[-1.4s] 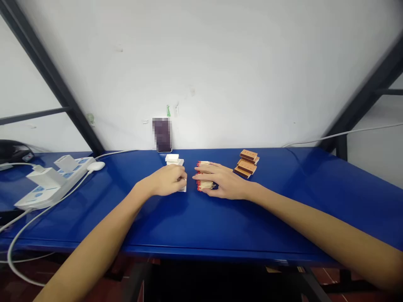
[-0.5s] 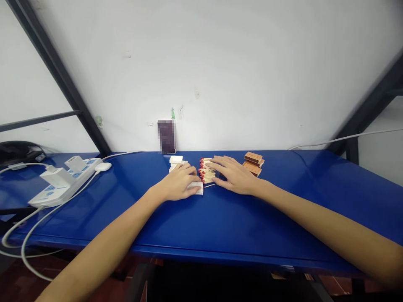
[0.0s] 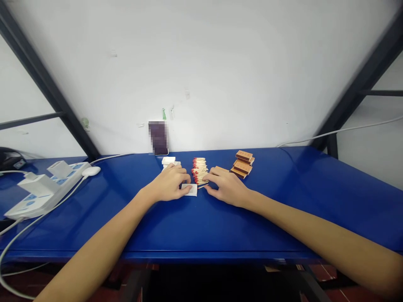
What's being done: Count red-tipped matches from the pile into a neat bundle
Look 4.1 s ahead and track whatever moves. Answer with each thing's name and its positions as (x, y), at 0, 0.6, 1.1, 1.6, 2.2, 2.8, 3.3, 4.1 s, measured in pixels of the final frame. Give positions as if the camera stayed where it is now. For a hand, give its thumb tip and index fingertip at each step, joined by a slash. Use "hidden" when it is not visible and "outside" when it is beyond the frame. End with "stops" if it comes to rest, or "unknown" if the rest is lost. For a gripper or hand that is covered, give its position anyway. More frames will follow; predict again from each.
white matchbox tray: (190, 190) (199, 201) (208, 208) stops
left hand: (191, 186)/(188, 187) (202, 199)/(199, 197) (195, 177)/(198, 179) (196, 182)/(197, 183) (199, 184)/(200, 189) (199, 181)/(193, 190) (198, 182)/(196, 189) (198, 181)/(193, 191)
right hand: (206, 184)/(204, 183) (209, 185)/(206, 184) (209, 184)/(208, 185) (210, 185)/(210, 187) (210, 185)/(207, 186) (210, 186)/(210, 190) (209, 189)/(208, 191) (210, 192)/(209, 194)

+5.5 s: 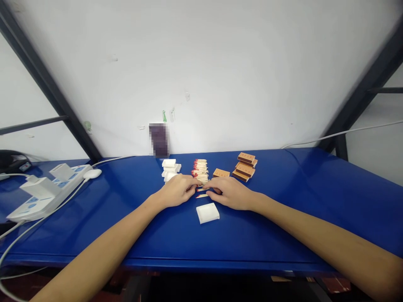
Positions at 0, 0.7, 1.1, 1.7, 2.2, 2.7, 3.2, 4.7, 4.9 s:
left hand: (193, 187)/(203, 188) (191, 178)/(197, 179) (158, 151)/(152, 160) (162, 150)/(155, 159) (162, 150)/(154, 159) (152, 158)/(150, 166) (195, 184)/(194, 183) (199, 198)/(196, 194) (194, 195)/(195, 196)

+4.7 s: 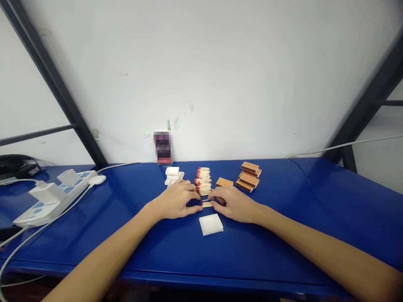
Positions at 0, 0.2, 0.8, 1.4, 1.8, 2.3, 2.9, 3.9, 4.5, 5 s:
left hand: (202, 208)/(199, 204) (197, 205)/(198, 206) (199, 205)/(201, 208) (198, 205)/(200, 206) (198, 210)/(202, 208) (198, 209)/(201, 207) (198, 207)/(200, 205) (195, 199)/(199, 201) (196, 196)/(197, 196) (196, 197)/(200, 193)

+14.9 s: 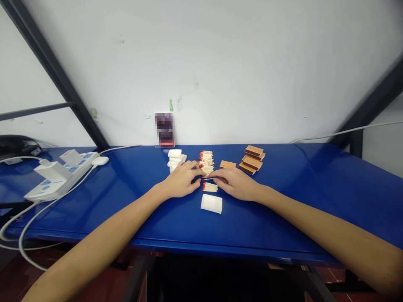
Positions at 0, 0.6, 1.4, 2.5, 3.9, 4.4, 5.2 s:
left hand: (201, 179)/(205, 177) (198, 178)/(205, 176) (199, 178)/(205, 176) (199, 178)/(205, 177) (201, 179)/(204, 177) (200, 178)/(205, 178) (200, 181)/(209, 185)

